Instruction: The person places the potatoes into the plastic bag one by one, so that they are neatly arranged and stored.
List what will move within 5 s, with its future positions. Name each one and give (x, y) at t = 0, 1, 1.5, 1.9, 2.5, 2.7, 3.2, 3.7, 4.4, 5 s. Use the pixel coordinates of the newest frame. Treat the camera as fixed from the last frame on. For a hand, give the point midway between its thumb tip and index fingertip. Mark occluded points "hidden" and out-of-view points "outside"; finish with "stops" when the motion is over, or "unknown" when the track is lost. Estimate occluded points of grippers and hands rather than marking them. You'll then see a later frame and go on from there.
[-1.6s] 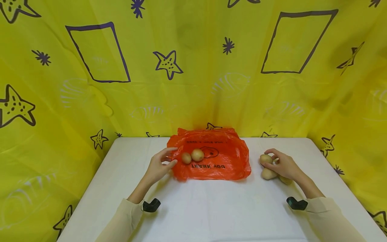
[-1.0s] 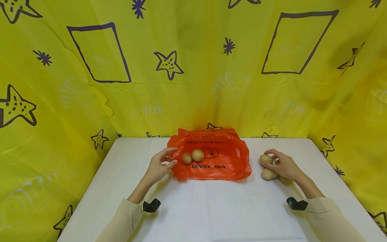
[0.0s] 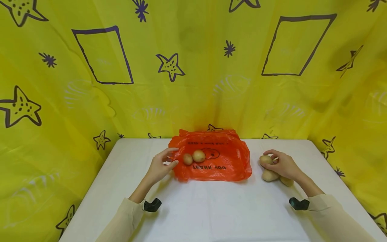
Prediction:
round yellow potato: (265, 161) (269, 157) (267, 157) (264, 156) (256, 151) (250, 150) (234, 148) (225, 150) (216, 153) (211, 154)
right hand: (266, 161) (271, 158) (269, 157) (266, 156) (257, 152) (252, 151) (237, 150) (227, 151) (218, 155) (213, 155)

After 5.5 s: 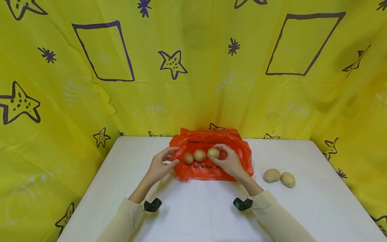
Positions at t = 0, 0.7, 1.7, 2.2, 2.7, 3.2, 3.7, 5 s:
right hand: (215, 154) (215, 153) (214, 153) (214, 153) (214, 153) (213, 155) (213, 156) (214, 162)

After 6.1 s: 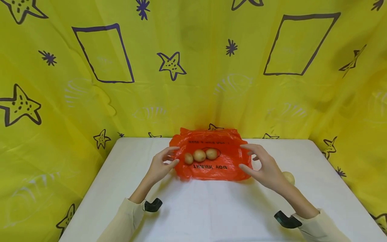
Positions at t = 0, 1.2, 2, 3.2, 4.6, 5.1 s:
pale oval potato: (271, 175) (271, 175) (271, 175) (271, 174) (272, 172) (271, 167)
right hand: (244, 157) (272, 167) (274, 173) (272, 175) (273, 173) (273, 168)

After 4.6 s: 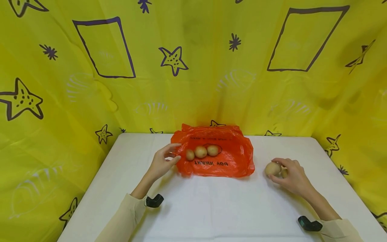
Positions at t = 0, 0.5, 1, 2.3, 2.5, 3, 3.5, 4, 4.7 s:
pale oval potato: (273, 169) (273, 164) (268, 161) (252, 158) (249, 158) (235, 157) (217, 156) (208, 158) (205, 161)
right hand: (274, 170) (275, 166) (271, 163) (255, 161) (251, 161) (236, 160) (218, 158) (209, 159) (206, 162)

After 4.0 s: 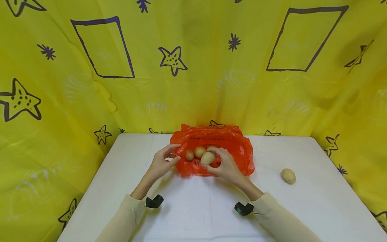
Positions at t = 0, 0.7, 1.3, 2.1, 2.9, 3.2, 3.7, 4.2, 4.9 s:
right hand: (208, 160) (205, 162) (204, 165) (203, 165) (202, 166) (204, 166) (208, 163) (212, 162) (224, 160)

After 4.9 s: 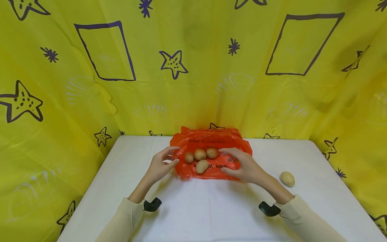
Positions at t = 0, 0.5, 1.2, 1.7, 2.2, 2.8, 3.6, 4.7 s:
right hand: (224, 162) (238, 164) (260, 165) (276, 167) (286, 169) (292, 174) (291, 178) (291, 180)

